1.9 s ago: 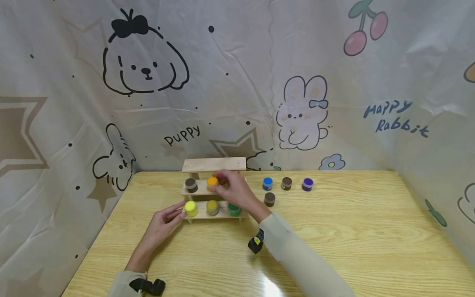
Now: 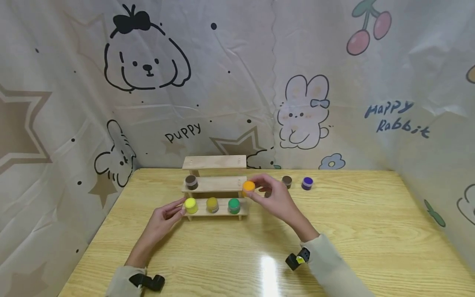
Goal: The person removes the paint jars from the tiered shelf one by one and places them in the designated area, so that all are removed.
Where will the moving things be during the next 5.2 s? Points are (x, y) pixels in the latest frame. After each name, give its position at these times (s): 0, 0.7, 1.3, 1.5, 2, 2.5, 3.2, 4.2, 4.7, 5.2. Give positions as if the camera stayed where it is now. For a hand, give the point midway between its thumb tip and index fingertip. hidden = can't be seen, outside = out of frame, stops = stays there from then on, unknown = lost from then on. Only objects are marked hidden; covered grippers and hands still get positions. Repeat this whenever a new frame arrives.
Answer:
orange paint jar: (249, 188) (277, 189) (288, 195) (289, 197) stops
right hand: (247, 186) (275, 187) (286, 192) (288, 194) (289, 197) (285, 186) (243, 182) (195, 180) stops

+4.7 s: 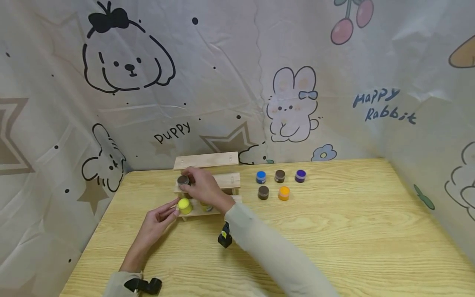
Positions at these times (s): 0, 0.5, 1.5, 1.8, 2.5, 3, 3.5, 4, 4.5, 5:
dark brown paint jar: (183, 181) (186, 182) (209, 173) (220, 174) (260, 179) (284, 177) (297, 182) (303, 190) stops
right hand: (182, 179) (184, 179) (207, 172) (219, 173) (257, 178) (281, 177) (294, 180) (300, 186) (301, 188) (302, 182)

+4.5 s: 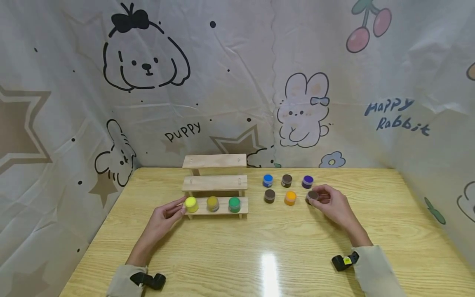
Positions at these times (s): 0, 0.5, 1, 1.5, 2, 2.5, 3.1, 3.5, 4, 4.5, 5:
green paint jar: (235, 205) (235, 205) (235, 205) (235, 205) (235, 205) (235, 205) (235, 204) (234, 203) (246, 206) (263, 210) (272, 213)
right hand: (308, 194) (310, 188) (300, 184) (280, 186) (255, 180) (239, 191) (234, 199) (233, 202) (244, 203) (261, 208) (269, 210)

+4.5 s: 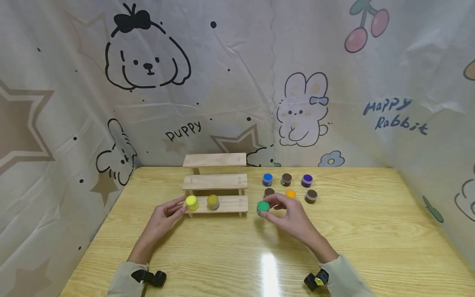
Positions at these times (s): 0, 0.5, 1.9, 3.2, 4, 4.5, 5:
green paint jar: (263, 208) (272, 211) stops
ochre paint jar: (213, 202) (213, 202) (213, 202) (213, 202) (213, 201) (221, 203) (238, 207)
right hand: (260, 206) (269, 209) (265, 204) (218, 198) (212, 199) (220, 201) (235, 205)

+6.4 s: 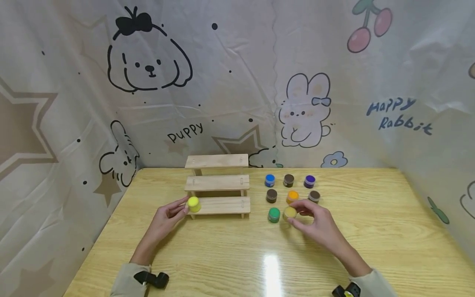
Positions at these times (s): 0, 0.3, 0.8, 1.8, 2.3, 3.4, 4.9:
right hand: (286, 212) (292, 212) (294, 214) (275, 203) (251, 200) (206, 198) (195, 201)

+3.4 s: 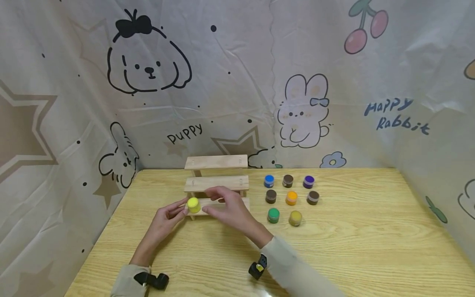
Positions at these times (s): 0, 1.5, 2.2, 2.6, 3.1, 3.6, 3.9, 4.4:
bright yellow paint jar: (194, 205) (193, 205) (206, 206) (223, 207) (248, 209) (276, 211) (297, 209) (316, 208)
right hand: (206, 199) (194, 202) (206, 203) (223, 204) (249, 207) (275, 208) (295, 207) (314, 205)

